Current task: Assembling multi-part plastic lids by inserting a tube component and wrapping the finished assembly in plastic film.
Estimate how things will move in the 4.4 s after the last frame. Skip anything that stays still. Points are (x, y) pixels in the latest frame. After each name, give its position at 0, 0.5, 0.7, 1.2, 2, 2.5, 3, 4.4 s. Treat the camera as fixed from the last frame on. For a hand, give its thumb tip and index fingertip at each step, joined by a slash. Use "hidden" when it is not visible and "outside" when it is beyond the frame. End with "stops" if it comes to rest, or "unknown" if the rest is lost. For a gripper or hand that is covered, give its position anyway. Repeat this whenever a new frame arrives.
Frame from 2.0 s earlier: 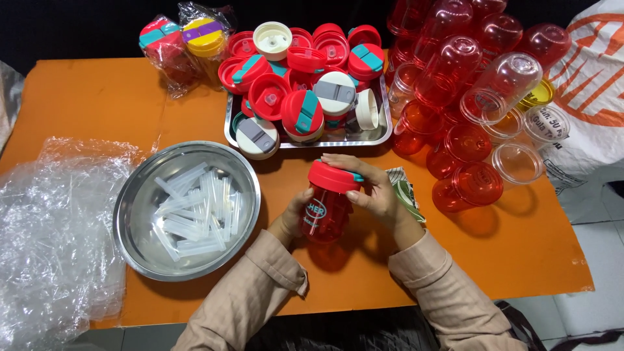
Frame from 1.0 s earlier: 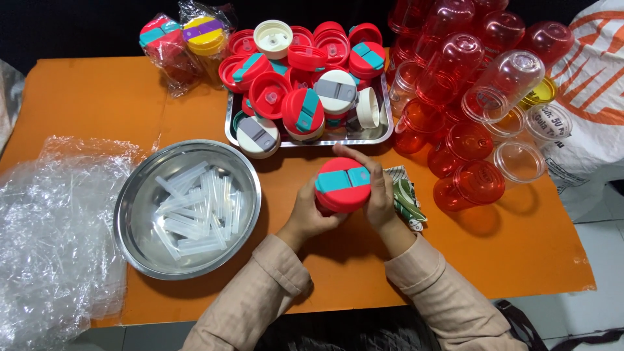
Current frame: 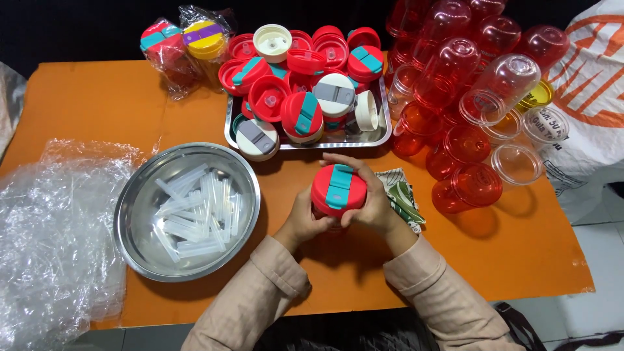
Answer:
red bottle with red and teal lid: (337, 195) (340, 192) (341, 189) (334, 184) (342, 178) stops
clear plastic bag: hidden hidden hidden hidden hidden outside outside (315, 196)
left hand: (340, 218)/(337, 191) (346, 213)/(335, 179) (347, 212)/(337, 173) (313, 200)/(310, 164) (2, 276)/outside (82, 290)/(57, 275) (34, 304)/(11, 288) (235, 261)/(229, 235)
right hand: (342, 236)/(332, 155) (328, 216)/(334, 167) (328, 212)/(336, 165) (326, 216)/(332, 166) (84, 289)/(60, 284) (32, 301)/(29, 275) (42, 296)/(36, 256) (394, 232)/(403, 201)

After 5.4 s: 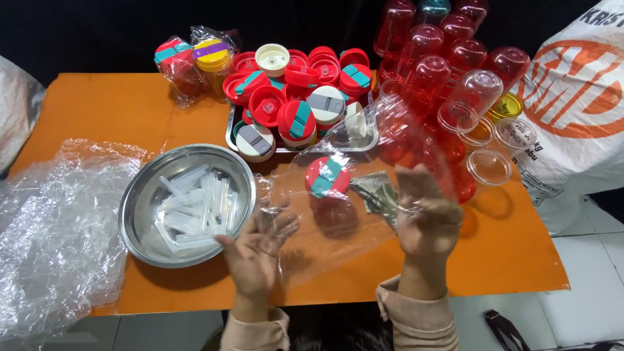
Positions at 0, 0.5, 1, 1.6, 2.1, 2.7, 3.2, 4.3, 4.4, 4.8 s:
red bottle with red and teal lid: (328, 184) (328, 184) (328, 184) (328, 184) (328, 184) (328, 184) (328, 184) (326, 187) (327, 188) (341, 201)
clear plastic bag: (351, 190) (328, 207) (326, 218) (315, 200) (356, 207) (355, 203) (349, 199) (300, 181) stops
left hand: (214, 237)/(270, 199) (259, 201)/(254, 188) (259, 182)/(266, 187) (204, 183)/(218, 187) (270, 212)/(283, 209) (272, 211)/(284, 216) (293, 230)/(271, 208) (275, 195)/(275, 182) (276, 196)/(275, 182) (279, 199)/(279, 187)
right hand: (431, 210)/(426, 208) (449, 203)/(393, 185) (383, 169)/(376, 175) (404, 221)/(381, 203) (438, 201)/(432, 198) (435, 245)/(391, 248) (439, 279)/(395, 259) (326, 200)/(327, 164) (323, 218)/(329, 167) (334, 225)/(350, 167)

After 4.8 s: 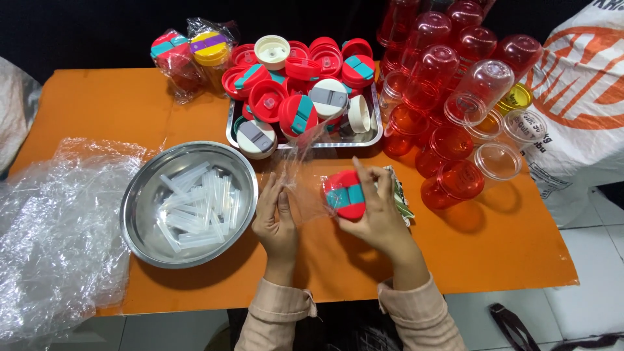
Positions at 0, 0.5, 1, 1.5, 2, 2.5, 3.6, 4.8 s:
red bottle with red and teal lid: (346, 194) (392, 183) (356, 200) (345, 202) (356, 198) (329, 210) (336, 201) (327, 200)
clear plastic bag: (310, 175) (311, 185) (315, 189) (314, 195) (318, 192) (312, 188) (328, 201) (331, 200)
left hand: (284, 193)/(284, 181) (293, 196)/(295, 184) (306, 201)/(308, 191) (307, 209)/(306, 196) (294, 221)/(310, 208) (316, 202)/(298, 188) (297, 215)/(323, 204) (304, 203)/(345, 201)
right hand: (340, 218)/(355, 159) (396, 211)/(434, 178) (366, 228)/(393, 180) (355, 228)/(380, 187) (368, 226)/(393, 186) (335, 252)/(363, 193) (340, 243)/(373, 186) (313, 222)/(343, 174)

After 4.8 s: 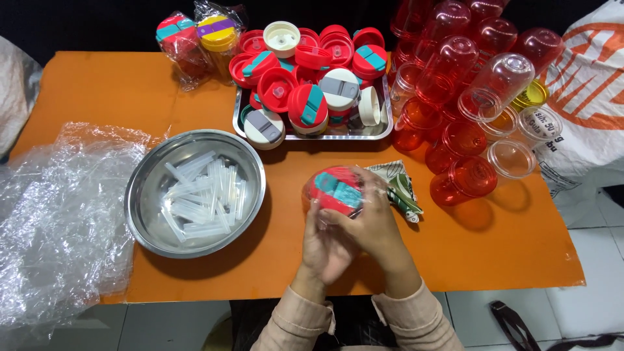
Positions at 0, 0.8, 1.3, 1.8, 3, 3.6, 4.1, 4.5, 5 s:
red bottle with red and teal lid: (335, 195) (319, 189) (329, 188) (339, 189) stops
clear plastic bag: (339, 195) (317, 183) (329, 180) (340, 187) (346, 190) (344, 188) (333, 183) (334, 185) (340, 188)
left hand: (312, 197)/(353, 196) (272, 205)/(284, 221) (286, 221)/(302, 199) (290, 189)/(288, 168) (303, 161)/(316, 157) (340, 220)/(324, 157) (342, 212)/(326, 159) (343, 213)/(326, 160) (334, 206)/(320, 152)
right hand: (321, 217)/(353, 169) (387, 172)/(381, 161) (348, 202)/(362, 168) (388, 211)/(377, 165) (390, 197)/(396, 177) (387, 172)/(389, 163) (344, 189)/(329, 182) (336, 203)/(325, 186) (417, 145)/(395, 134)

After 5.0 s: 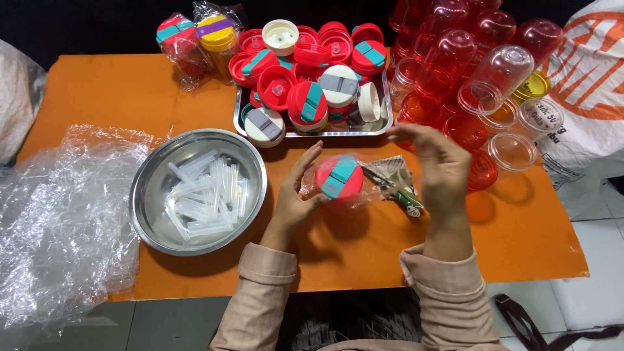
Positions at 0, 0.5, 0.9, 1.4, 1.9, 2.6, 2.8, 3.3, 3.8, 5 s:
left hand: (335, 201)/(320, 147) (318, 166)/(327, 160) (315, 171)/(317, 172) (312, 166)/(317, 172) (313, 162)/(315, 173) (318, 165)/(315, 172) (324, 159)/(313, 179) (314, 147)/(308, 175) (304, 155)/(310, 174) (309, 168)/(314, 167)
right hand: (417, 137)/(395, 127) (388, 174)/(375, 166) (381, 176)/(371, 168) (377, 169)/(368, 165) (377, 172)/(369, 171) (377, 164)/(374, 172) (371, 157)/(374, 175) (360, 150)/(366, 172) (377, 148)/(369, 181) (362, 177)/(365, 179)

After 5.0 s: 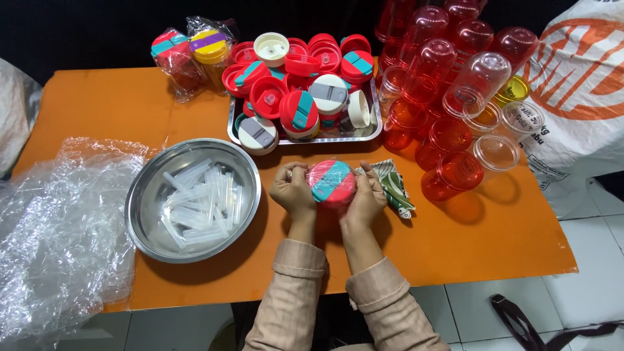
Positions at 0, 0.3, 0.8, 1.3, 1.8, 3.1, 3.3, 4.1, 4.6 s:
red bottle with red and teal lid: (331, 187) (332, 188) (332, 184) (331, 190) (330, 178) (336, 170) (325, 170) (209, 102) (180, 84)
clear plastic bag: (331, 185) (332, 186) (329, 182) (331, 189) (330, 178) (337, 171) (327, 171) (222, 107) (186, 87)
left hand: (302, 172)/(307, 171) (302, 169)/(305, 177) (299, 166)/(307, 172) (305, 180)/(313, 168) (296, 166)/(314, 158) (320, 173)/(315, 156) (311, 169)/(307, 157) (248, 135)/(191, 100) (207, 106)/(171, 84)
right hand: (354, 180)/(356, 181) (364, 167)/(357, 181) (362, 168)/(360, 163) (356, 181)/(352, 177) (340, 179)/(350, 159) (357, 177)/(356, 163) (346, 169)/(346, 168) (241, 114)/(253, 94) (201, 84)/(208, 76)

